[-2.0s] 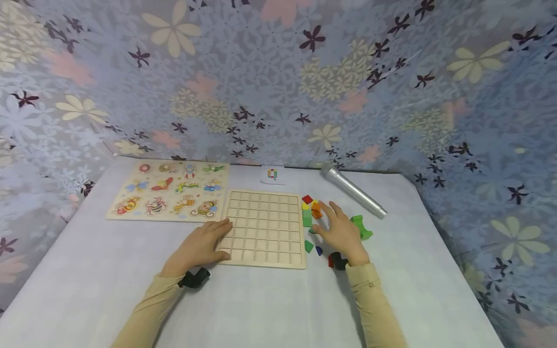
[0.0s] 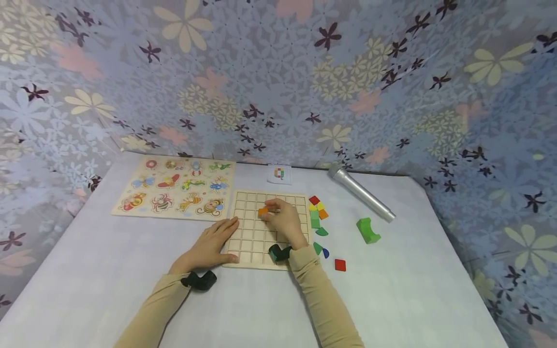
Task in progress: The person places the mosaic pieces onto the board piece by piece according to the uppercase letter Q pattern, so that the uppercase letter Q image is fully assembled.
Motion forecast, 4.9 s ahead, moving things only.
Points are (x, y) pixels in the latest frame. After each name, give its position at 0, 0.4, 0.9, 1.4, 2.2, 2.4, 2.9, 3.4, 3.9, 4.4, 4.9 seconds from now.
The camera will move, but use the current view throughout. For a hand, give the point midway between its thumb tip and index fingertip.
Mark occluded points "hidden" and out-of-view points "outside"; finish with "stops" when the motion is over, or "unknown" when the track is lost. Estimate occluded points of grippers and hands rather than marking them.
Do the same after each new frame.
orange square tile: (323, 214) (323, 214) (323, 214) (324, 214) (322, 208) (308, 206) (265, 218) (260, 224) stops
right hand: (271, 209) (269, 210) (310, 199) (332, 212) (331, 205) (316, 204) (274, 215) (267, 222) (282, 212) (323, 210) (325, 213)

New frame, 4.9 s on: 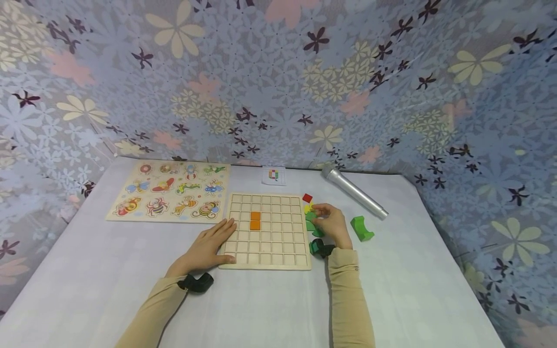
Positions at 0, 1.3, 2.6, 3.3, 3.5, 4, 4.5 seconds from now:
light green square tile: (311, 216) (276, 217) stops
light green square tile: (310, 225) hidden (310, 226) (312, 225) (310, 220) (295, 222) (276, 226)
right hand: (319, 213) (289, 211) (317, 214) (315, 221) (316, 218) (303, 216) (284, 223)

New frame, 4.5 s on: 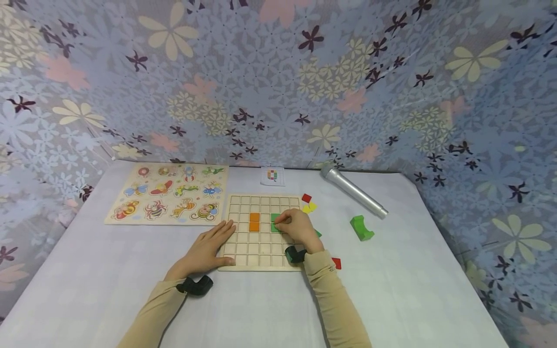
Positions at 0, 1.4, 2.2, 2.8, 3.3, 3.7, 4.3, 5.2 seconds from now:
green quarter-circle tile: (318, 234) (319, 230) (294, 224) (278, 234) stops
right hand: (283, 223) (319, 231) (305, 222) (287, 229) (285, 230) (305, 225) (317, 230) (318, 237)

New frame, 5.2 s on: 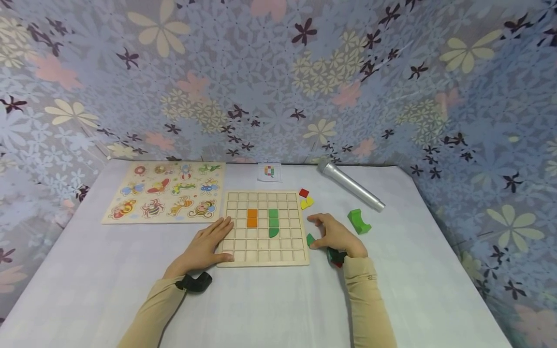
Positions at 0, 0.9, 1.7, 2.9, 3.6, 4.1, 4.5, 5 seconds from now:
green quarter-circle tile: (311, 240) (303, 218) (257, 230) (252, 232) stops
yellow quarter-circle tile: (304, 205) (304, 205) (304, 205) (304, 205) (304, 205) (305, 213) (306, 213) (314, 215)
yellow quarter-circle tile: (310, 201) (310, 201) (310, 201) (310, 201) (309, 203) (310, 209) (311, 214) (319, 213)
right hand: (316, 232) (310, 217) (267, 226) (260, 233) (318, 203) (315, 207) (310, 208) (325, 208)

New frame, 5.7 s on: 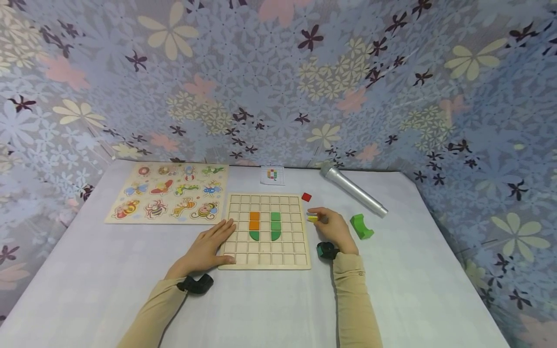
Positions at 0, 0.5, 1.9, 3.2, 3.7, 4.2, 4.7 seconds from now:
yellow quarter-circle tile: (312, 218) (292, 210) (254, 208) stops
yellow quarter-circle tile: hidden hidden (324, 212) (321, 211) (321, 214) (323, 209) (306, 213)
right hand: (319, 216) (302, 206) (263, 204) (329, 209) (325, 210) (329, 210) (316, 206)

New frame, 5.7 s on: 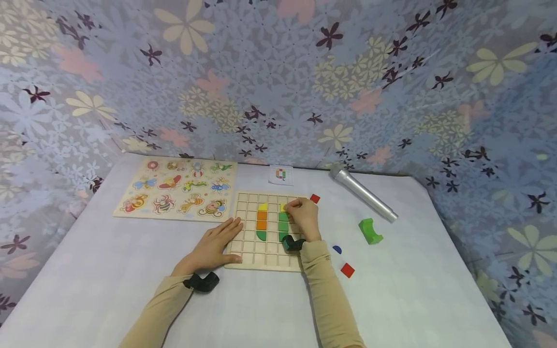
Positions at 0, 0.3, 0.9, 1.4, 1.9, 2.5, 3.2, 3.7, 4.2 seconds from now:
red square tile: (315, 198) (315, 198) (315, 204) (319, 207) (304, 199) (275, 204) stops
right hand: (293, 206) (292, 204) (323, 200) (321, 204) (311, 198) (285, 201) (288, 202) (347, 227) (360, 265)

